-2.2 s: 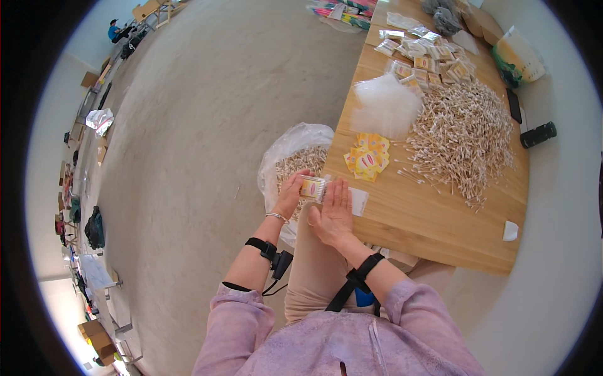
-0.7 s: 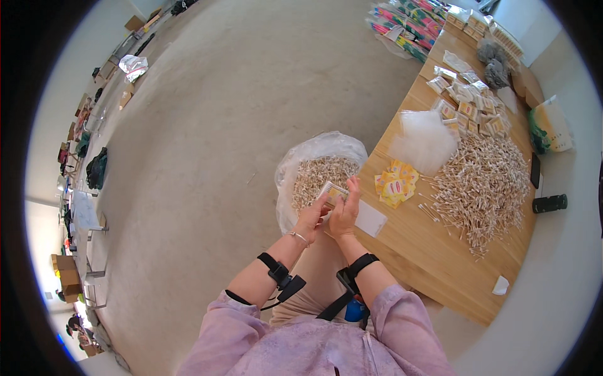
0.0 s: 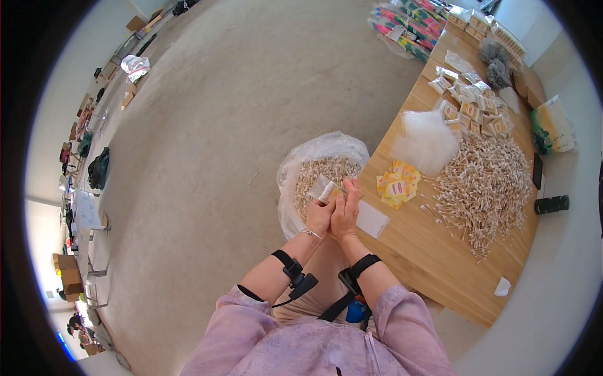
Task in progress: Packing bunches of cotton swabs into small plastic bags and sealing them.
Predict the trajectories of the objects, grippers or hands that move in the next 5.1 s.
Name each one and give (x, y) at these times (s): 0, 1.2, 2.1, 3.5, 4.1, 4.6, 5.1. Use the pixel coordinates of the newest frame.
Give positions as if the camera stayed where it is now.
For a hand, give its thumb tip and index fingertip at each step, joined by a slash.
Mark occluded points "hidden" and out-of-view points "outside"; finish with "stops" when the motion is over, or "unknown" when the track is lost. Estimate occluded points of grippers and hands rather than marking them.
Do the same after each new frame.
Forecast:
filled cotton swab packet with yellow label: (329, 192) (332, 194) (335, 192) (339, 195) (388, 276) (393, 277) (385, 272)
left hand: (337, 196)/(336, 200) (333, 198)/(333, 203) (340, 187)/(341, 190) (340, 187)/(340, 186) (400, 283)/(408, 278) (398, 285)/(404, 282) (392, 282)/(395, 280)
right hand: (342, 196)/(345, 181) (340, 194)/(342, 181) (341, 194)/(348, 180) (367, 180)/(352, 174) (390, 252)/(388, 254) (402, 278)/(403, 271) (392, 275)/(398, 274)

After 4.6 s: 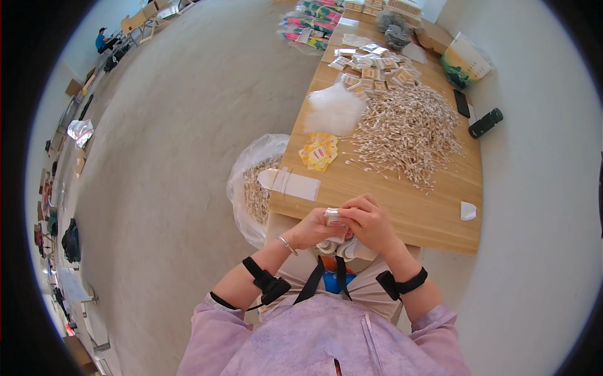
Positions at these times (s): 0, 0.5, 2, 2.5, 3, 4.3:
filled cotton swab packet with yellow label: (336, 223) (329, 224) (337, 229) (344, 218) (351, 208) (351, 208)
left hand: (345, 230)/(351, 226) (341, 231)/(343, 229) (340, 239)/(341, 230) (347, 228)/(353, 218) (350, 206)/(351, 202) (340, 213)/(347, 208)
right hand: (344, 220)/(342, 213) (336, 223)/(340, 219) (349, 223)/(351, 220) (355, 219)/(351, 210) (357, 208)/(355, 207) (360, 214)/(358, 207)

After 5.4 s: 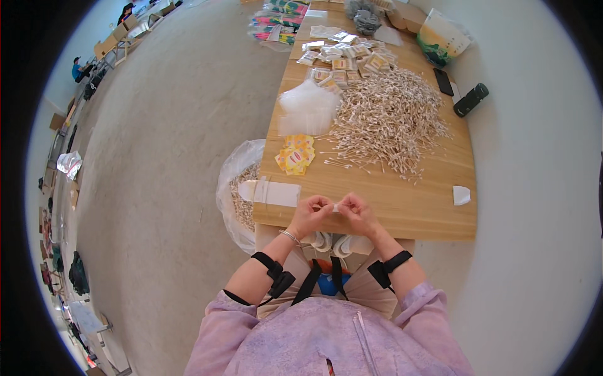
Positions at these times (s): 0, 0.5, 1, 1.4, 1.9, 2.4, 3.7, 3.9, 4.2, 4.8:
filled cotton swab packet with yellow label: (335, 209) (332, 208) (339, 208) (337, 207) (335, 208) (336, 209) (360, 75) (348, 55) stops
left hand: (331, 206)/(331, 206) (329, 208)/(328, 203) (332, 207)/(331, 203) (332, 205)/(332, 203) (330, 204)/(331, 204) (324, 215)/(331, 208) (306, 205)/(304, 204) (311, 209)/(306, 207) stops
right hand: (339, 208)/(341, 208) (337, 209)/(337, 206) (345, 209)/(347, 207) (341, 207)/(343, 204) (340, 206)/(340, 206) (347, 215)/(343, 208) (376, 130)/(374, 127) (340, 154)/(340, 150) (314, 136)/(319, 128) (317, 119)/(319, 116)

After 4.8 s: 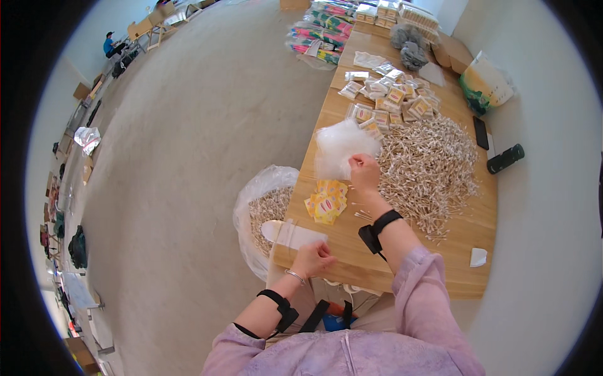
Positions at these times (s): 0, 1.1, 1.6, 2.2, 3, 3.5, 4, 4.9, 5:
small empty clear plastic bag: (351, 158) (266, 234) (265, 237) (259, 233) (247, 228) (249, 223) (252, 221) (260, 227) (262, 227)
left hand: (334, 258)/(327, 255) (275, 239)/(274, 236) (268, 237)/(268, 237) (265, 237)/(255, 234) (260, 237)/(254, 240) (254, 227)/(259, 231) (254, 226)/(257, 227) (277, 237)/(271, 233) (273, 237)/(268, 234)
right hand: (349, 162)/(352, 158) (276, 230)/(281, 235) (277, 234)/(283, 236) (278, 237)/(281, 236) (270, 242)/(272, 241) (265, 218)/(267, 218) (268, 219)/(269, 219) (279, 217)/(280, 213) (279, 217)/(280, 214)

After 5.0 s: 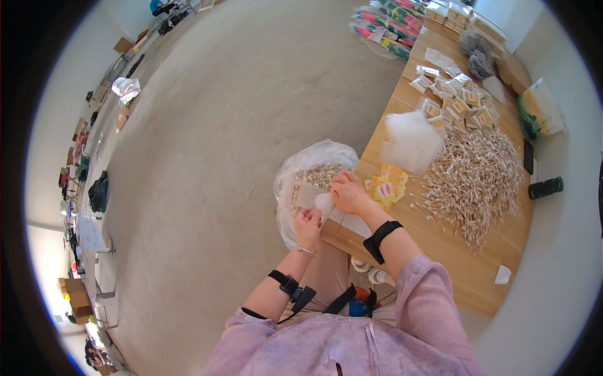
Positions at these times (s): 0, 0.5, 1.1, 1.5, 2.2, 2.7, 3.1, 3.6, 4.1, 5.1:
folded white paper: (503, 274) (503, 274) (503, 274) (503, 267) (488, 241) stops
blue floral pouch: (359, 308) (359, 308) (359, 308) (359, 308) (359, 308) (359, 308) (342, 326) outside outside (517, 288)
left hand: (322, 211)/(316, 207) (325, 215)/(316, 210) (327, 214)/(320, 194) (337, 220)/(336, 201) (373, 277)/(376, 272) (365, 279)/(363, 278) (364, 280)/(363, 279) (368, 279)/(367, 277) (373, 274)/(376, 271) (374, 270)/(376, 265)
right hand: (333, 192)/(333, 189) (335, 194)/(335, 194) (419, 208)/(428, 201) (483, 267)/(496, 263) (375, 352)/(375, 346) (366, 347)/(361, 343) outside outside outside (488, 312)/(480, 312)

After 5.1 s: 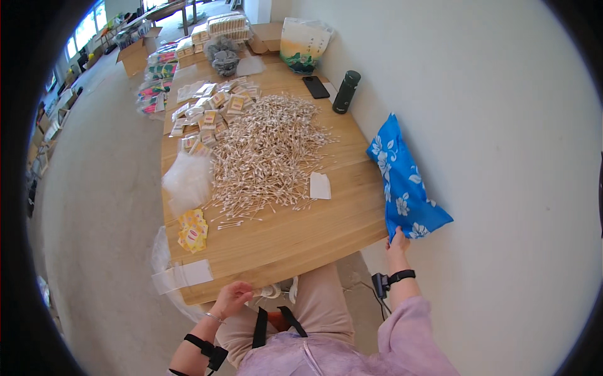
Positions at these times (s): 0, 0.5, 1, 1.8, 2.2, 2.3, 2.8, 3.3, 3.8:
folded white paper: (320, 186) (320, 186) (320, 186) (274, 183) (235, 181) stops
blue floral pouch: (403, 183) (400, 175) (395, 167) stops
pile of loose cotton swabs: (267, 154) (267, 154) (267, 154) (267, 154) (254, 156) (255, 155) (245, 161) (254, 164) (257, 170)
left hand: (251, 295)/(251, 290) (249, 292)/(249, 288) (249, 287)/(251, 286) (243, 255)/(228, 236) (249, 248)/(234, 232) stops
right hand: (400, 225)/(394, 232) (393, 198)/(402, 179) (411, 169)/(407, 150) (291, 190)/(301, 174) (258, 157)/(268, 133) (257, 163)/(264, 144) (249, 163)/(249, 152) (254, 155)/(253, 141) (281, 198)/(284, 174)

